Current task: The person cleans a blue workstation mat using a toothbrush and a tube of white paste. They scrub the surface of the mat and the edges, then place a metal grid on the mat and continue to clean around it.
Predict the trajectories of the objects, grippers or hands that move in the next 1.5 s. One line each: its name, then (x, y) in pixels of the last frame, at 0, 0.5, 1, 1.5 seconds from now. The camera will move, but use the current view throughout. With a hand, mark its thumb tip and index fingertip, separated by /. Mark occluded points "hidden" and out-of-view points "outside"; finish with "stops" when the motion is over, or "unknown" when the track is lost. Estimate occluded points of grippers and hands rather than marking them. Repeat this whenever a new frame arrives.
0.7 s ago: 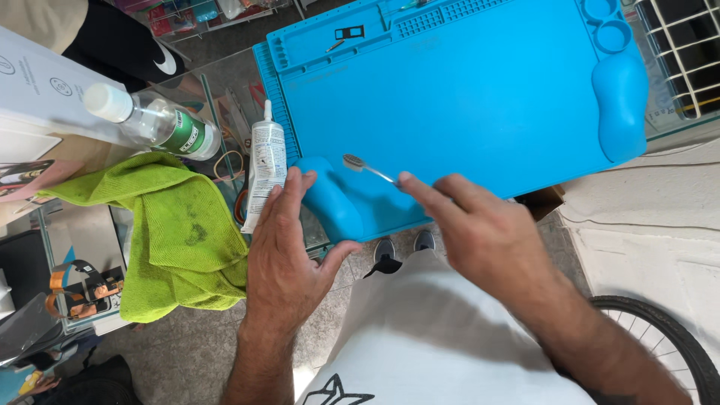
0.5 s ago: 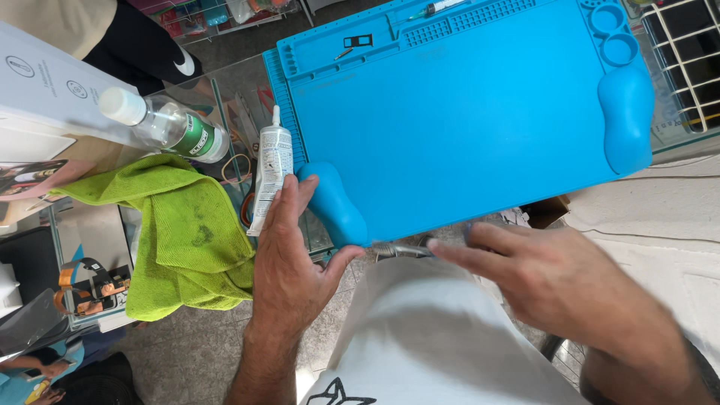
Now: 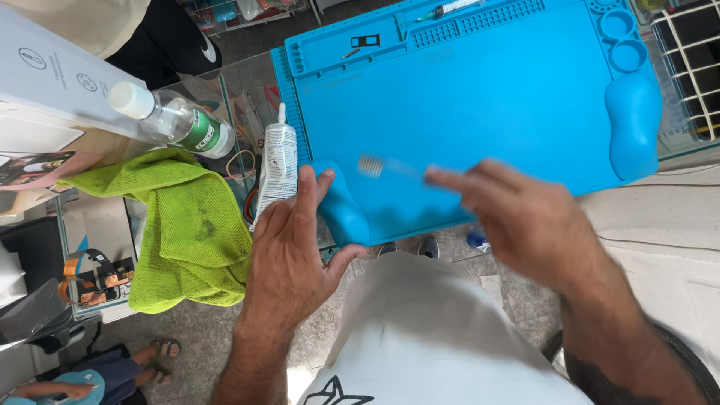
clear-handled toothbrush: (399, 170) (360, 176) (360, 188) (362, 175)
left hand: (368, 249)/(307, 177) (366, 244)/(333, 228) (365, 246)/(335, 232) (368, 248)/(336, 236)
right hand: (471, 200)/(433, 177) (434, 197)/(387, 181) (429, 190)/(386, 185) (424, 190)/(388, 172)

